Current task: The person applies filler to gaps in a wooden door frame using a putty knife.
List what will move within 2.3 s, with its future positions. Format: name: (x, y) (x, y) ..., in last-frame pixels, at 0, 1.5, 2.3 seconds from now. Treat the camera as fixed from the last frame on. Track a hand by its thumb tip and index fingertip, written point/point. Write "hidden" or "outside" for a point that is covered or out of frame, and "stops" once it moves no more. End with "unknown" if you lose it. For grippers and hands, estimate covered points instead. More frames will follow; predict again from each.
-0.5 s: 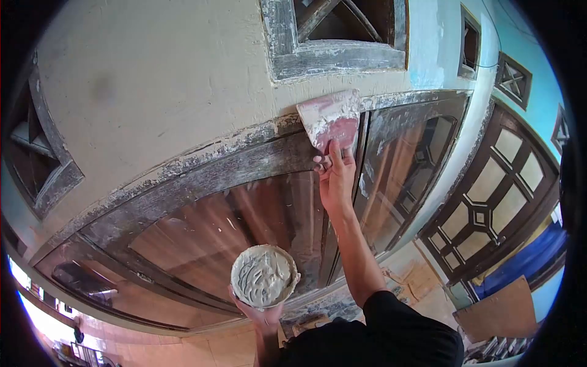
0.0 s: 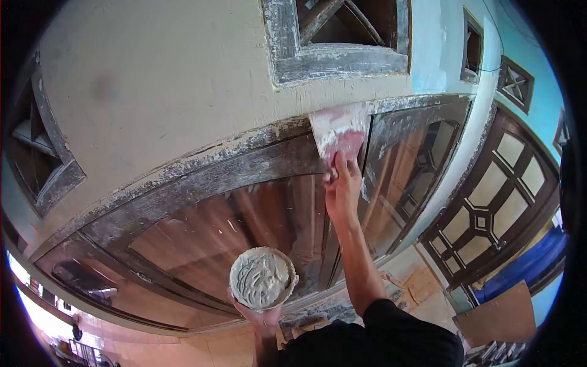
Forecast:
pink plastic putty scraper: (340, 132) (343, 117) (293, 181)
right hand: (339, 155)/(338, 155) (347, 135)/(345, 137) (313, 189)/(305, 188)

